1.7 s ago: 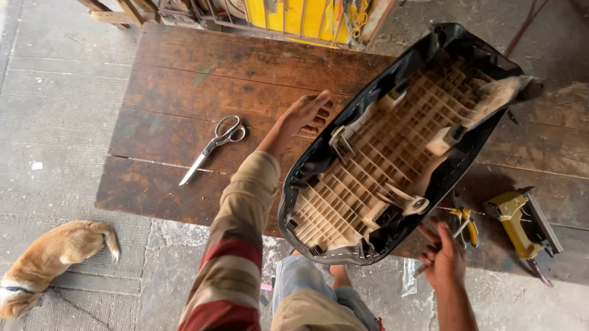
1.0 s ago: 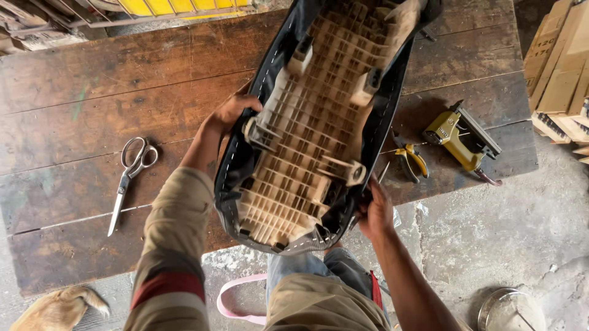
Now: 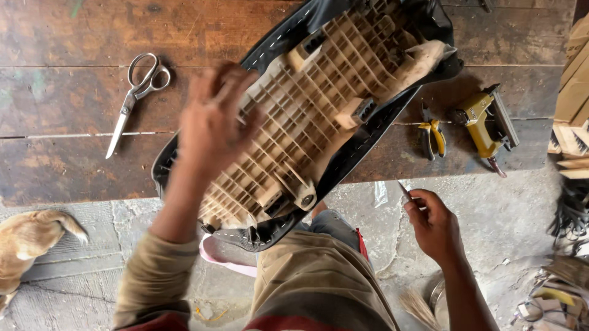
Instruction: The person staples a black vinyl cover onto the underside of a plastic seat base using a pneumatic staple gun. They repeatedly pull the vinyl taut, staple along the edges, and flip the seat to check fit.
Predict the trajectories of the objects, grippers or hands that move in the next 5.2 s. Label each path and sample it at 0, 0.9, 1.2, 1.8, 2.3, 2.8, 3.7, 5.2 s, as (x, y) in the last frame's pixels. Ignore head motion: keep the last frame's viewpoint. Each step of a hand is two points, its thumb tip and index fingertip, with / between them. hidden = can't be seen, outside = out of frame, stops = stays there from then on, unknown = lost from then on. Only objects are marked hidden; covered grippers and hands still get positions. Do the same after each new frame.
seat with black vinyl cover and beige plastic base: (308, 120) (282, 71) (209, 50) (322, 91) (325, 111) (332, 90) (346, 93) (343, 95)
thin metal staple-prying tool: (414, 202) (418, 224) (422, 225) (409, 223) (397, 190) (400, 159) (395, 201) (390, 202)
left hand: (258, 104)/(250, 76) (229, 111)/(223, 85) (163, 29)/(151, 13) (344, 171)/(334, 158) (236, 168)/(210, 145) (248, 101)/(231, 83) (357, 191)/(355, 154) (344, 193)/(345, 147)
right hand: (408, 207)/(411, 197) (413, 228)/(414, 217) (419, 226)/(419, 219) (407, 227)/(406, 213) (381, 191)/(380, 183) (382, 150)/(385, 148) (386, 204)/(381, 190) (377, 201)/(372, 192)

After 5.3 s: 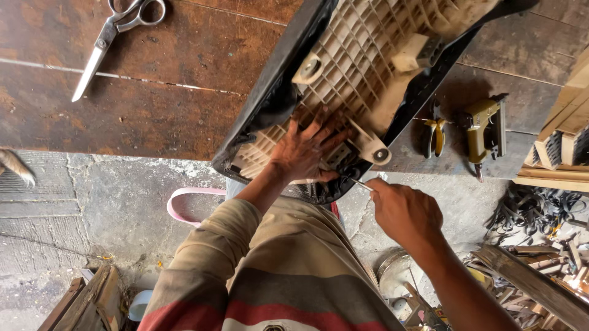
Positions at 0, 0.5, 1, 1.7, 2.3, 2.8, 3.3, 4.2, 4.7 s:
seat with black vinyl cover and beige plastic base: (354, 74) (355, 75) (355, 74) (358, 79) (353, 81) (347, 77) stops
thin metal staple-prying tool: (385, 196) (366, 199) (386, 206) (371, 211) (378, 214) (371, 215) (366, 205) (377, 219) (364, 223)
right hand: (374, 195)/(372, 185) (353, 189)/(358, 190) (360, 191)/(365, 188) (351, 196)/(357, 201) (350, 197)/(358, 202) (355, 202)/(358, 203) (349, 183)/(357, 211) (350, 203)/(357, 203) (343, 203)/(348, 205)

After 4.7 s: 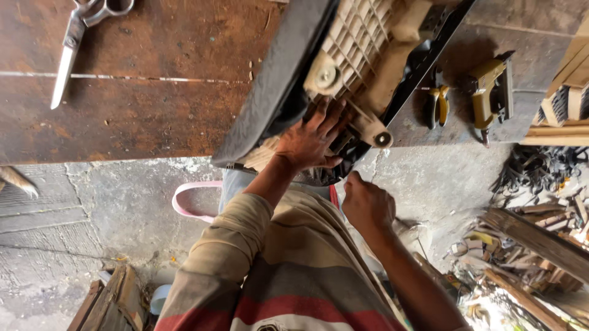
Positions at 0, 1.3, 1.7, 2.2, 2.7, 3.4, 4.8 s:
thin metal staple-prying tool: (370, 202) (380, 191) (388, 184) (383, 206) (377, 206) (365, 212) (339, 205)
left hand: (342, 164)/(349, 114) (333, 159)/(338, 108) (338, 157)/(342, 106) (338, 157)/(341, 107) (343, 161)/(346, 109) (339, 163)/(342, 113) (330, 162)/(333, 110)
right hand: (347, 185)/(352, 185) (357, 175)/(356, 172) (360, 166)/(366, 168) (346, 197)/(355, 189) (345, 190)/(357, 188) (341, 194)/(347, 193) (326, 191)/(330, 202)

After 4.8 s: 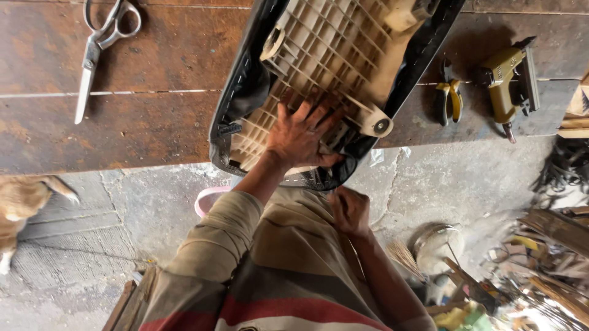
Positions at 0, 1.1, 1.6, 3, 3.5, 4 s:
seat with black vinyl cover and beige plastic base: (336, 53) (351, 39) (349, 20) (379, 155) (440, 153) (471, 155)
left hand: (338, 164)/(339, 112) (346, 162)/(316, 136) (315, 123)/(301, 113) (313, 60)/(318, 42) (382, 78)/(389, 38) (375, 44)/(402, 7)
right hand: (334, 193)/(339, 204) (418, 85)/(450, 25) (417, 35)/outside (333, 69)/(313, 72) (393, 28)/outside (330, 104)/(423, 22)

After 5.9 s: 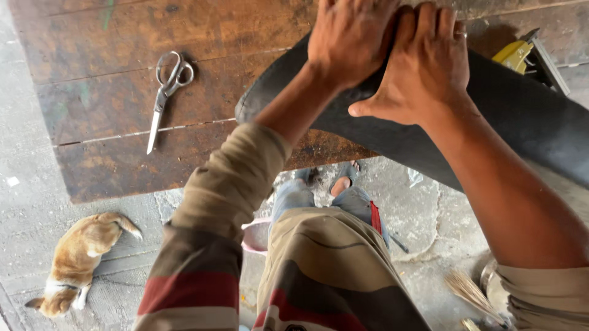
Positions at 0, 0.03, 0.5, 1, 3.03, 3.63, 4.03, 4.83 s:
seat with black vinyl cover and beige plastic base: (479, 120) (481, 120) (479, 120) (477, 116) (476, 113) (476, 115) (478, 129) (466, 138)
right hand: (360, 106)/(412, 10) (359, 105)/(413, 9) (356, 105)/(408, 0) (357, 109)/(406, 7) (351, 102)/(413, 3) (353, 108)/(409, 2) (347, 110)/(390, 40) (337, 125)/(377, 24)

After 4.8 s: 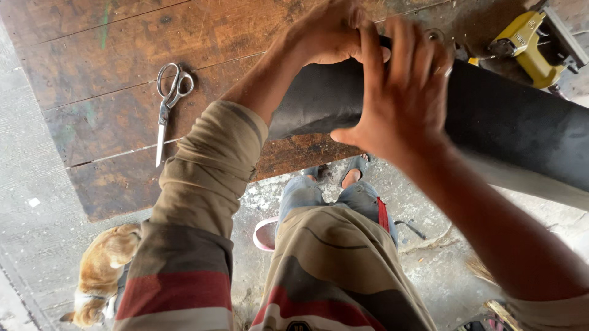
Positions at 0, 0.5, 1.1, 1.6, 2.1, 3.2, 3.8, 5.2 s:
seat with black vinyl cover and beige plastic base: (479, 124) (481, 120) (456, 128) (402, 63) (351, 53) (362, 62) (368, 66) (371, 72)
yellow pneumatic staple gun: (537, 48) (537, 48) (537, 48) (537, 48) (537, 48) (537, 48) (537, 48) (502, 144)
left hand: (371, 57)/(376, 38) (368, 47)/(369, 42) (377, 82)/(365, 68) (277, 160)/(256, 152) (384, 149)/(373, 141) (386, 158)/(369, 150) (381, 157)/(371, 158) (380, 165)/(368, 168)
right hand: (342, 121)/(376, 15) (354, 126)/(381, 26) (464, 186)/(532, 91) (444, 92)/(429, 14) (407, 114)/(383, 114) (386, 146)/(380, 142) (393, 152)/(385, 149) (504, 166)/(509, 146)

